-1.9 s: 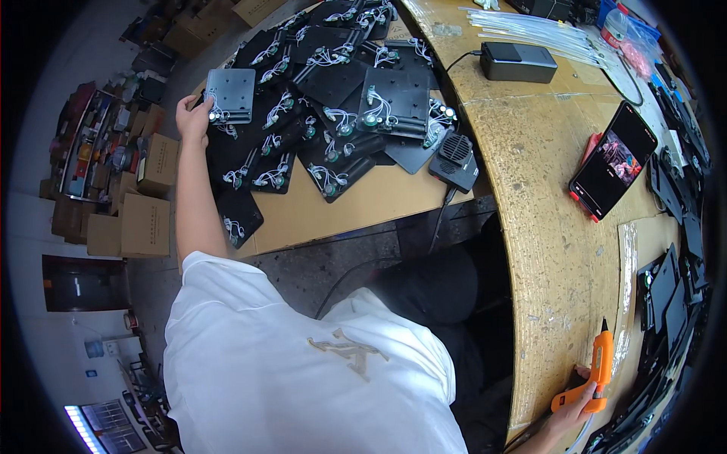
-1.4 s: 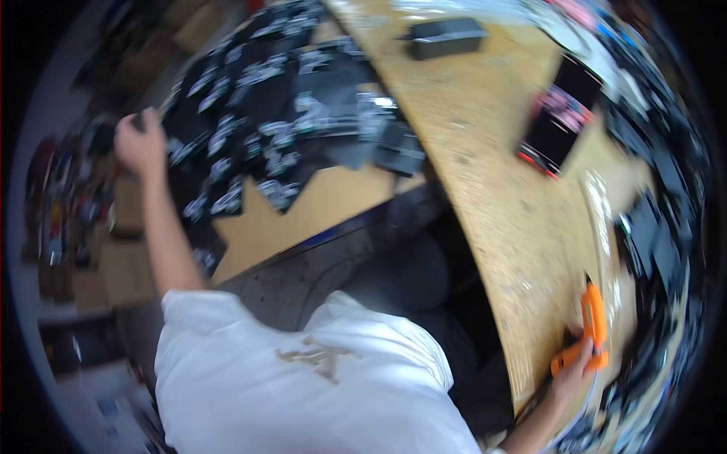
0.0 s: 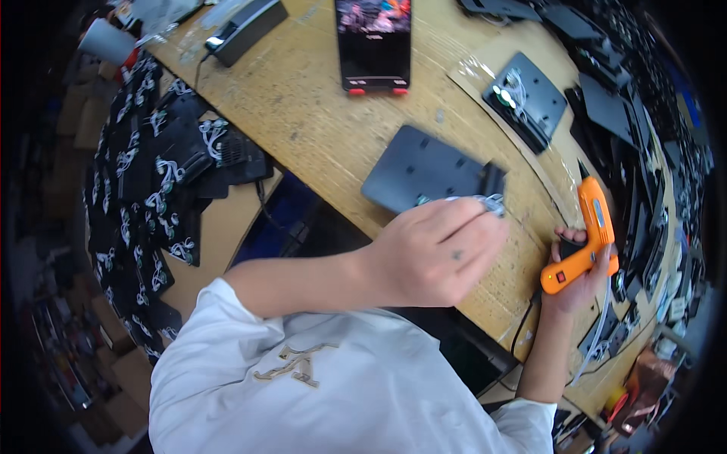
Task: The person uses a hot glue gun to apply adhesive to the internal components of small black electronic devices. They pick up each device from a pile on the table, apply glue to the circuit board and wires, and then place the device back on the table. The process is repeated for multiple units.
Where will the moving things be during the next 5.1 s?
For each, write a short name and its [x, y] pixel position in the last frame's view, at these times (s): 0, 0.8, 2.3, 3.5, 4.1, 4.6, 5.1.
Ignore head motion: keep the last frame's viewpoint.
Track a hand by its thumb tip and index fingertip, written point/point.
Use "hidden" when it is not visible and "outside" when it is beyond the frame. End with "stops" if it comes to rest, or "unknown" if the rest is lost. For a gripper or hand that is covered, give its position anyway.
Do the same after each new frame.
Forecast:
orange hot glue gun: [593, 227] [577, 235] [508, 260] [506, 269] [575, 239] [566, 250] [557, 249]
black plastic panel with white wires: [432, 176] [444, 201] [446, 163] [429, 135] [481, 152] [495, 152] [445, 85]
left hand: [483, 247]/[499, 224] [395, 213]/[422, 146] [445, 203]/[432, 209] [431, 180]/[442, 165] [429, 202]/[457, 146] [454, 193]/[467, 151] [412, 116]/[415, 82]
right hand: [611, 251]/[588, 227] [591, 258]/[559, 243] [503, 301]/[510, 277] [520, 301]/[520, 287] [597, 269]/[556, 251] [595, 293]/[551, 257] [583, 293]/[540, 260]

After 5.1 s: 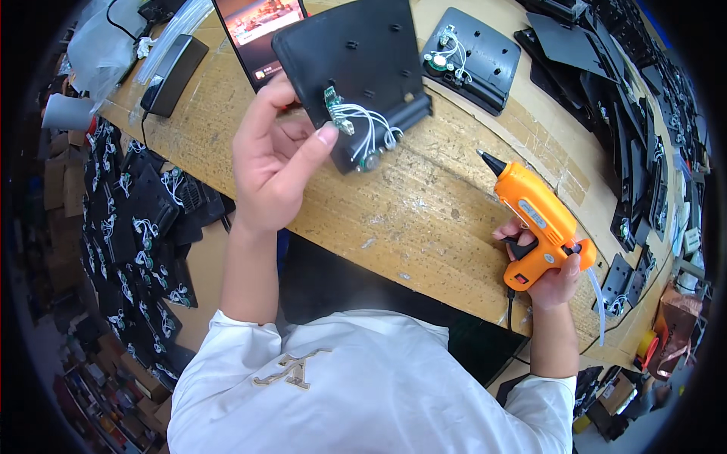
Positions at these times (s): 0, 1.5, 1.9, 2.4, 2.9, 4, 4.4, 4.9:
orange hot glue gun: [540, 218] [480, 248] [478, 247] [502, 233] [496, 239] [493, 227] stops
black plastic panel with white wires: [354, 74] [398, 113] [395, 112] [407, 129] [422, 134] [414, 137] stops
left hand: [327, 121]/[320, 83] [356, 149]/[353, 123] [355, 144]/[354, 119] [355, 161]/[348, 118] [352, 171]/[351, 131] [359, 140]/[353, 93] [364, 138]/[358, 92] [368, 135]/[368, 93]
right hand: [578, 264]/[523, 233] [474, 315]/[488, 265] [470, 317]/[486, 266] [535, 276]/[494, 242] [535, 275]/[495, 247] [526, 262]/[487, 234] [522, 262]/[489, 241] [519, 266]/[488, 243]

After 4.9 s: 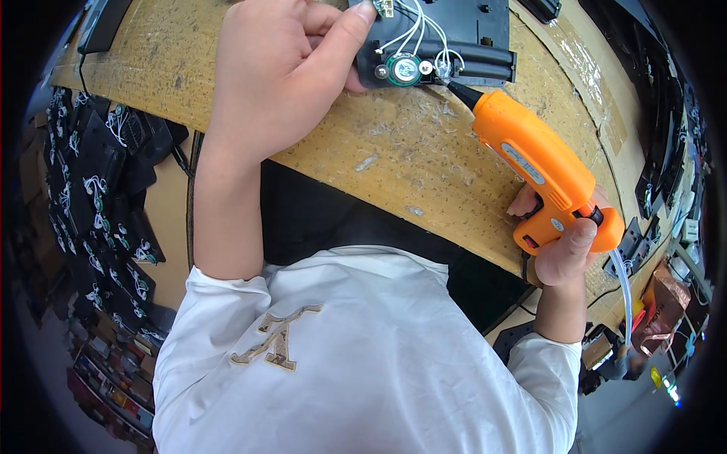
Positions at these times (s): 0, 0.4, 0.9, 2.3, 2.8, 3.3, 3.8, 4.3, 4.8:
orange hot glue gun: [538, 161] [544, 161] [544, 159] [561, 85] [550, 124] stops
black plastic panel with white wires: [437, 23] [438, 23] [436, 22] outside [603, 179] [534, 364] hidden hidden hidden
black plastic panel with white wires: [625, 249] [625, 249] [625, 249] [625, 249] [625, 249] [625, 249] [625, 249] [621, 252] [493, 120]
left hand: [372, 8]/outside [374, 5]/outside [372, 4]/outside [236, 33]/outside [463, 85]/[495, 24] [393, 38]/outside [364, 75]/[376, 17] [402, 139]/[419, 97] [430, 178]/[425, 156]
right hand: [583, 223]/[526, 178] [585, 225]/[529, 180] [582, 227]/[529, 178] [536, 125]/[553, 118] [584, 327]/[583, 289] [519, 392]/[520, 383] [629, 289]/[633, 294] [618, 257]/[634, 269] [541, 188]/[606, 95]

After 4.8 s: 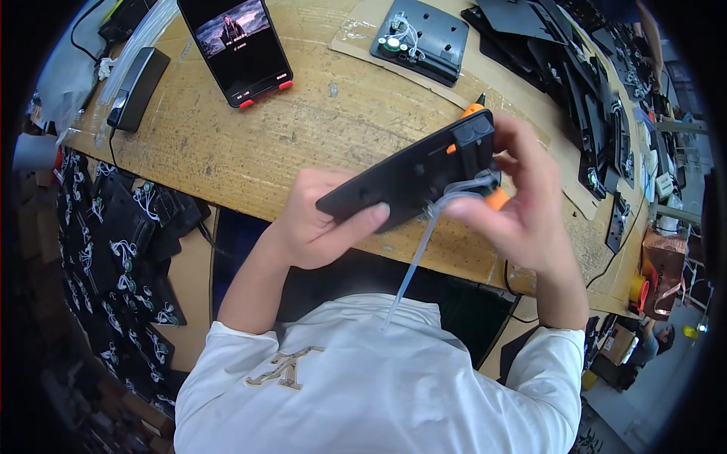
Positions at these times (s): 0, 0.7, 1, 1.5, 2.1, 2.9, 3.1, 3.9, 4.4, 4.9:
orange hot glue gun: [483, 153] [523, 155] [474, 192] [470, 195] [470, 195] [524, 158] [509, 166] [492, 158] stops
black plastic panel with white wires: [418, 173] [361, 148] [348, 151] [350, 153] [347, 149] [338, 146] [338, 151] [333, 153] [316, 155] [307, 159]
left hand: [386, 219]/[381, 206] [360, 182]/[359, 179] [356, 178]/[351, 167] [355, 178]/[352, 170] [352, 177]/[349, 162] [333, 173]/[342, 164] [334, 181]/[343, 172] [333, 189]/[340, 179] [324, 192]/[324, 154] [318, 188]/[315, 147]
right hand: [456, 203]/[488, 124] [504, 207]/[503, 174] [520, 259]/[485, 218] [518, 254]/[484, 221] [513, 239]/[489, 223] [555, 197]/[507, 192] [563, 191]/[499, 190] [541, 182]/[487, 169] [529, 174]/[485, 167] [520, 174]/[483, 176]

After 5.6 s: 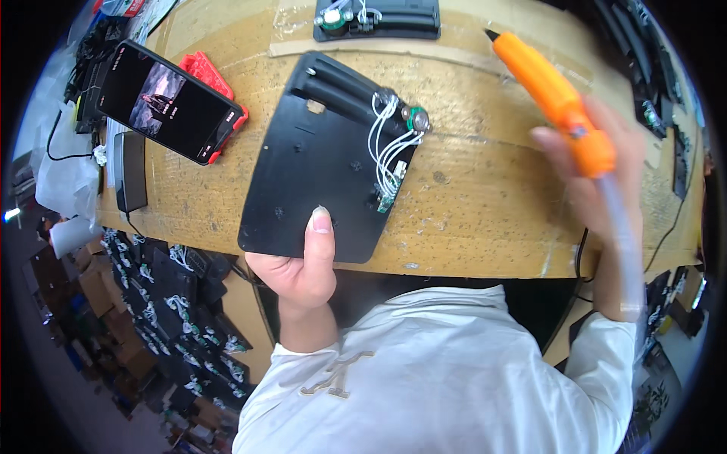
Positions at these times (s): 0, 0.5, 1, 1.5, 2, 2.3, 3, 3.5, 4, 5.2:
orange hot glue gun: [551, 96] [529, 96] [529, 96] [529, 96] [529, 96] [529, 96] [529, 96] [529, 96] [522, 84] [432, 259]
black plastic panel with white wires: [324, 159] [339, 149] [600, 404] [559, 386] [562, 391] [564, 395] [570, 409] hidden hidden hidden
black plastic panel with white wires: hidden hidden hidden hidden hidden hidden [568, 103] [255, 148] [310, 156] [301, 173]
left hand: [314, 218]/[315, 196] [300, 223]/[292, 187] [272, 181]/[290, 165] [279, 169]/[292, 158] [311, 197]/[322, 189] [304, 206]/[315, 198] [273, 190]/[281, 161] [235, 186]/[223, 156] [313, 201]/[298, 171] [329, 213]/[286, 175]
right hand: [545, 145]/[549, 106] [460, 219]/[443, 160] [607, 415]/[608, 413] [563, 405]/[565, 400] [680, 257]/[683, 258] [647, 132]/[665, 123] [550, 138]/[570, 142] [469, 200]/[514, 155] [565, 117]/[556, 82] [467, 264]/[476, 237]

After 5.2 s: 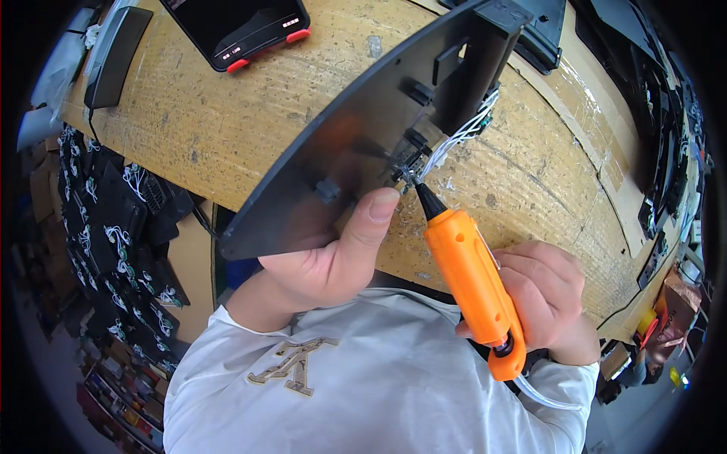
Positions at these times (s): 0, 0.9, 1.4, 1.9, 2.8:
orange hot glue gun: [473, 284] [453, 283] [458, 289] [630, 192] [621, 234]
black plastic panel with white wires: [375, 136] [363, 108] [358, 112] [451, 185] [469, 131]
left hand: [387, 199]/[357, 130] [368, 173]/[365, 151] [317, 154]/[345, 119] [413, 167]/[417, 110] [443, 223]/[342, 38]
right hand: [483, 291]/[502, 270] [489, 285]/[496, 266] [491, 283]/[497, 267] [621, 217]/[597, 192] [602, 299]/[583, 253]

